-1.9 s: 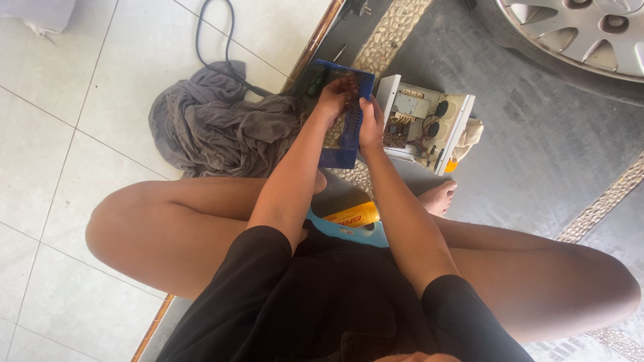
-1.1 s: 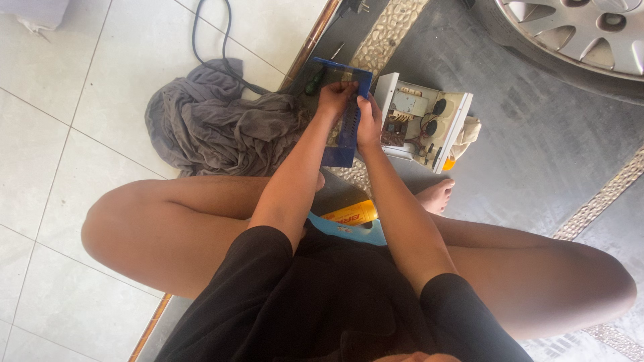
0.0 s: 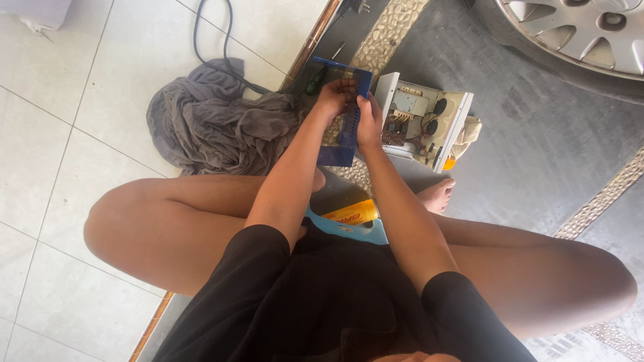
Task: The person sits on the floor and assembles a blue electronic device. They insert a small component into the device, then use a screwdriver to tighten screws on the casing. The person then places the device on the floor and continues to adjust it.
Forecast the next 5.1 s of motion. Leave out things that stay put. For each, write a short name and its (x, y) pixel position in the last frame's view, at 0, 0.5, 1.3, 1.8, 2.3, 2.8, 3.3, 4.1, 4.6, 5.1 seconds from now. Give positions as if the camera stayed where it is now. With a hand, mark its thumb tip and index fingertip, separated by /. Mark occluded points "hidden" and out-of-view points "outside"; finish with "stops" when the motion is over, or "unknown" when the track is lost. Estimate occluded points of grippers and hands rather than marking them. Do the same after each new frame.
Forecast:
blue metal cover with handle: (345, 113) (344, 114) (349, 114) (346, 109) (334, 116) (309, 118) (317, 112) (330, 110) (335, 114) (355, 127)
green-handled screwdriver: (320, 73) (320, 73) (320, 73) (320, 73) (338, 73) (356, 73) (366, 89) (387, 122) (375, 150) (378, 165)
left hand: (354, 91)/(355, 85) (353, 93)/(354, 82) (367, 102)/(363, 106) (345, 120)/(343, 120) (314, 120)/(311, 113) (285, 122)/(287, 119) (292, 122)/(295, 117) (309, 116)/(312, 114) (326, 140)/(321, 120) (341, 147)/(351, 123)
right hand: (362, 98)/(354, 91) (362, 99)/(353, 91) (389, 101)/(358, 90) (383, 108)/(366, 93) (395, 100)/(389, 93) (352, 114)/(347, 96) (341, 105)/(342, 104) (388, 139)/(392, 128) (377, 164)/(376, 163) (382, 180)/(383, 172)

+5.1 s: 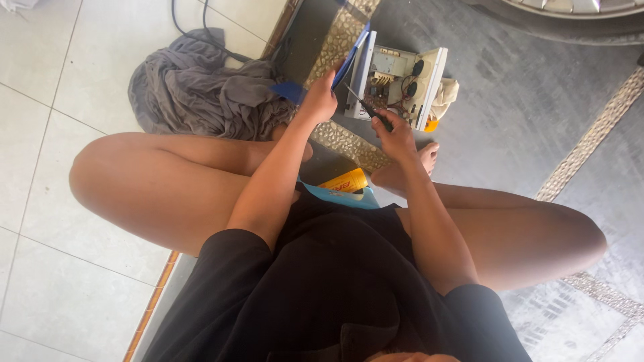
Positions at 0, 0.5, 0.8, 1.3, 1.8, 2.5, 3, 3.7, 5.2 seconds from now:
blue metal cover with handle: (342, 66) (350, 62) (352, 74) (346, 85) (351, 67) (391, 63) (390, 68) (383, 79) (356, 62)
green-handled screwdriver: (371, 112) (354, 132) (353, 136) (351, 133) (358, 130) (409, 129) (405, 133) (399, 135) (387, 130)
left hand: (329, 89)/(337, 62) (331, 94)/(330, 94) (329, 108)/(330, 108) (323, 123)/(325, 110) (334, 104)/(331, 101) (369, 109)/(364, 108) (370, 114)/(361, 113) (366, 127)/(362, 117) (339, 103)/(334, 102)
right hand: (373, 120)/(374, 114) (353, 140)/(355, 138) (353, 142)/(350, 140) (354, 142)/(352, 138) (355, 134)/(355, 135) (407, 137)/(408, 131) (401, 142)/(403, 136) (395, 144)/(401, 136) (382, 137)/(382, 131)

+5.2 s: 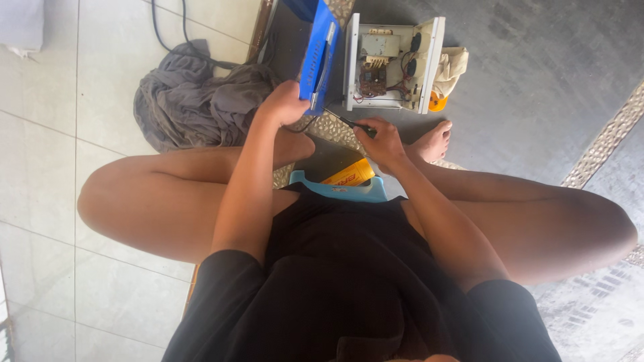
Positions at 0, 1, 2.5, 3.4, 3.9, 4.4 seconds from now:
blue metal cover with handle: (318, 55) (333, 74) stops
left hand: (307, 101)/(304, 100) (329, 122)/(320, 116) (320, 107)/(320, 102) (320, 114)/(315, 108) stops

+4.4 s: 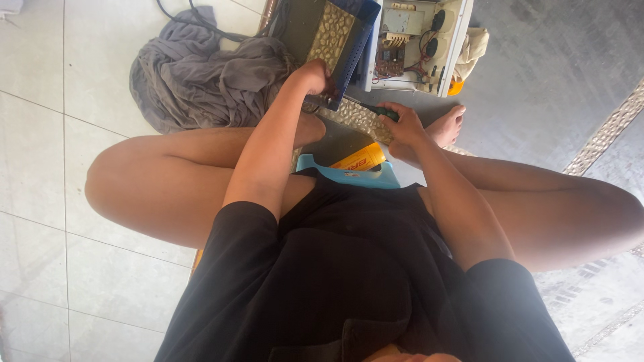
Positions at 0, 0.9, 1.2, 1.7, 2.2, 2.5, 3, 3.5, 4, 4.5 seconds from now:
right hand: (379, 118)/(378, 107) (379, 117)/(377, 107) (379, 116)/(386, 102) (384, 109)/(383, 117) (397, 99)/(390, 109) (397, 98)/(394, 117) (396, 101)/(389, 113) (393, 103)/(389, 115) stops

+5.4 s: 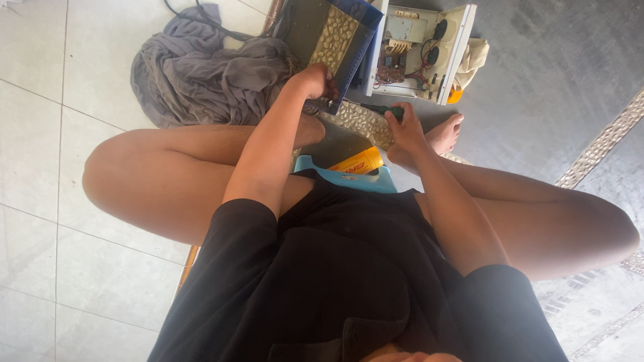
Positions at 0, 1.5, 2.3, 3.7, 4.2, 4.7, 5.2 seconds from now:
blue metal cover with handle: (351, 58) (349, 60) (348, 61) (348, 52) (346, 53) (348, 55) (352, 43)
green-handled screwdriver: (378, 109) (371, 115) (376, 110) (375, 109) (378, 103) (380, 106) (411, 80)
left hand: (332, 100)/(334, 94) (327, 100)/(331, 97) (328, 101)/(331, 97) (332, 95)/(333, 89) (329, 96)/(332, 91) (326, 98)/(329, 94) (360, 67)/(356, 46)
right hand: (388, 114)/(395, 108) (380, 117)/(382, 120) (379, 117)/(385, 106) (375, 118)/(385, 109) (383, 106)/(384, 97) (381, 109)/(382, 103) (426, 86)/(419, 90)

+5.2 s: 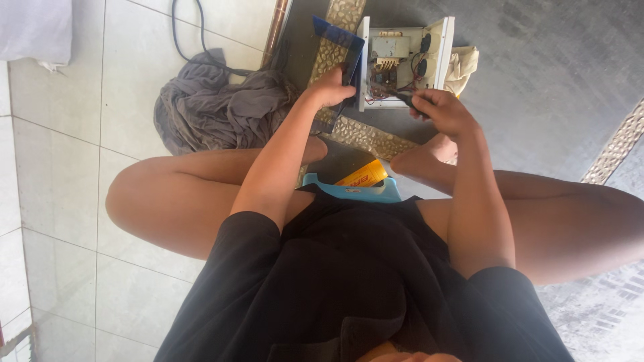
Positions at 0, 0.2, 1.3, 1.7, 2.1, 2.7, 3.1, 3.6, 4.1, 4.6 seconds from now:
blue metal cover with handle: (342, 68) (344, 63) (338, 74) (335, 72) (337, 73) (333, 75) (328, 78) (326, 82) stops
green-handled screwdriver: (401, 96) (395, 82) (391, 78) (370, 77) (371, 67) (376, 69) (395, 62) (370, 48) stops
open white electronic device chassis: (404, 66) (404, 66) (404, 66) (398, 64) (402, 65) (408, 65) (422, 63) stops
left hand: (352, 89)/(347, 70) (345, 82)/(344, 67) (349, 58)/(345, 59) (344, 62)/(338, 51) (344, 63)/(338, 47) (339, 60)/(338, 45) (336, 61)/(332, 42) (331, 69)/(331, 52) (318, 68)/(321, 54) (319, 67)/(324, 52)
right hand: (415, 100)/(410, 104) (399, 90)/(396, 88) (386, 84)/(395, 82) (353, 88)/(370, 78) (357, 77)/(372, 68) (363, 80)/(379, 68) (378, 71)/(399, 62) (374, 55)/(375, 45) stops

